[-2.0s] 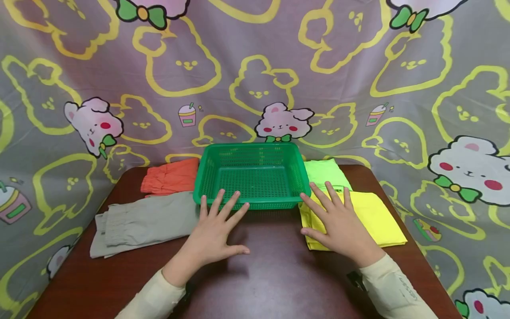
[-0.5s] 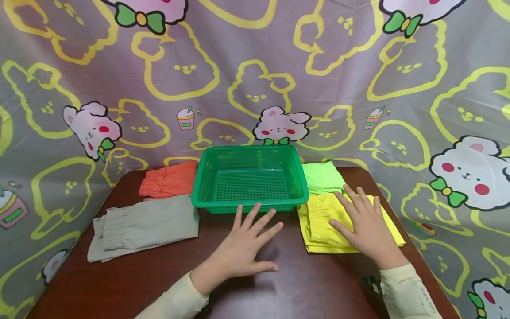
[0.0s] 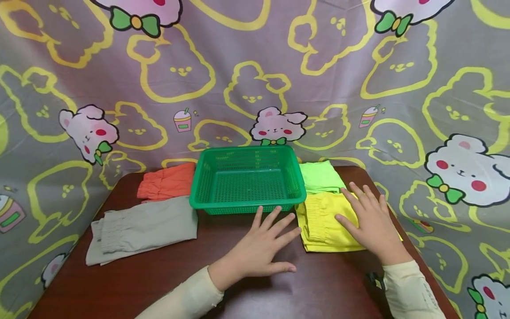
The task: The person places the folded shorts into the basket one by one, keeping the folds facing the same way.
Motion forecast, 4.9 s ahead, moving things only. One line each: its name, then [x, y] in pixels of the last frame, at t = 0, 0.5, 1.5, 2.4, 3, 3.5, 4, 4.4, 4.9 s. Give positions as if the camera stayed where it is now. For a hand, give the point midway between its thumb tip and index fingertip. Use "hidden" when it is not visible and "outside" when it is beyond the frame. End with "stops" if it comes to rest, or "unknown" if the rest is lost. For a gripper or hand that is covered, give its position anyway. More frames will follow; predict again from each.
left hand: [298, 249] [320, 247] [352, 243] [344, 223] [342, 224] [343, 227] [343, 230] [342, 230] [339, 233]
right hand: [339, 204] [346, 202] [351, 203] [364, 211] [360, 215] [361, 216] [360, 219] [359, 221] [358, 224]

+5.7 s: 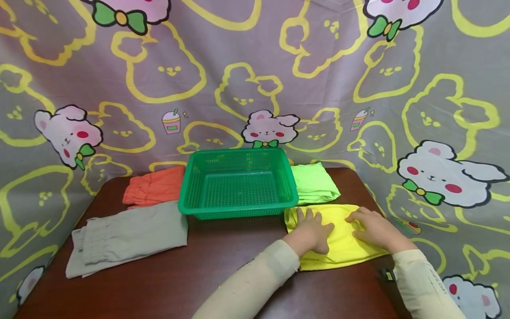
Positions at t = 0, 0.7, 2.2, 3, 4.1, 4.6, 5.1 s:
folded yellow shorts: [339, 235] [339, 241] [320, 244] [312, 244] [302, 244] [297, 244] [293, 245]
left hand: [331, 238] [331, 244] [312, 248] [304, 248] [292, 247] [288, 248] [282, 248]
right hand: [350, 229] [350, 234] [333, 237] [326, 237] [315, 238] [311, 238] [307, 238]

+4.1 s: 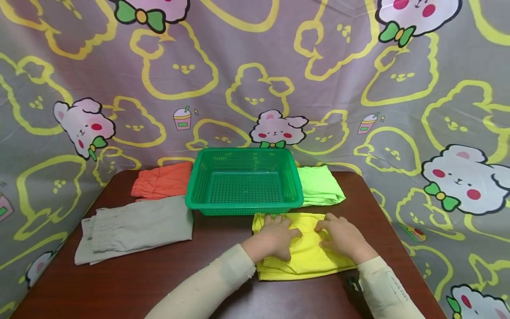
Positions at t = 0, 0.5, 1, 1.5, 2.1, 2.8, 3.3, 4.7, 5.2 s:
folded yellow shorts: [305, 245] [301, 245] [297, 245] [291, 245] [285, 245] [279, 246] [274, 245] [255, 246] [252, 246]
left hand: [295, 247] [291, 248] [286, 248] [280, 248] [273, 248] [268, 248] [264, 248] [244, 248] [240, 247]
right hand: [319, 239] [315, 239] [311, 239] [306, 239] [299, 239] [292, 240] [288, 240] [271, 241] [269, 241]

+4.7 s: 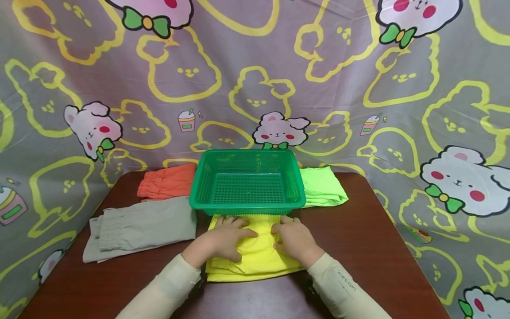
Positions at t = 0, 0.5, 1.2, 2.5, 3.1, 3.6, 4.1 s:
left hand: [247, 247] [243, 247] [243, 246] [221, 226] [216, 227] stops
right hand: [274, 241] [271, 241] [273, 240] [290, 234] [294, 238] [290, 236] [290, 235]

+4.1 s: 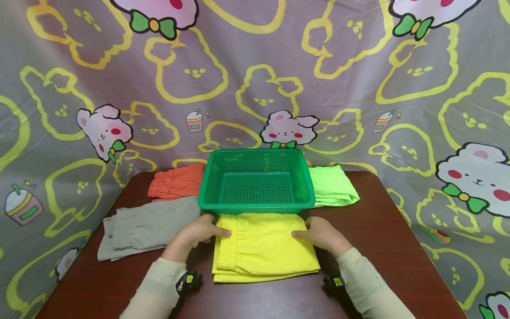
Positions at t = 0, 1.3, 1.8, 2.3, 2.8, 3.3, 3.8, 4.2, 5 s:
folded yellow shorts: [265, 246] [263, 248] [262, 249] [261, 250] [262, 250] [261, 249] [261, 246] [261, 240] [263, 228]
left hand: [224, 225] [224, 223] [221, 224] [220, 227] [219, 226] [217, 225] [216, 223] [216, 215] [217, 206]
right hand: [300, 235] [300, 238] [298, 237] [300, 238] [302, 236] [301, 234] [302, 230] [305, 228] [305, 214]

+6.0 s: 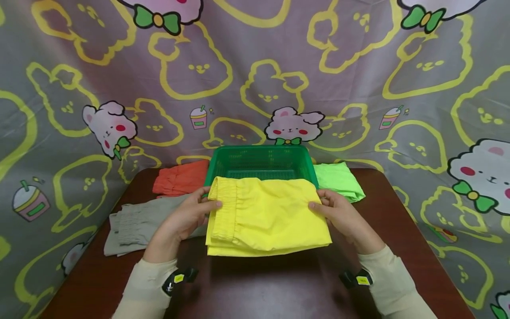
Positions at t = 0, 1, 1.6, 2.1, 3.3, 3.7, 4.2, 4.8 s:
folded yellow shorts: [266, 215] [267, 207] [266, 200] [266, 191] [263, 175] [262, 171] stops
left hand: [219, 195] [219, 188] [219, 179] [221, 170] [223, 157] stops
right hand: [309, 201] [310, 193] [309, 188] [309, 180] [304, 164] [301, 162] [300, 161] [297, 160]

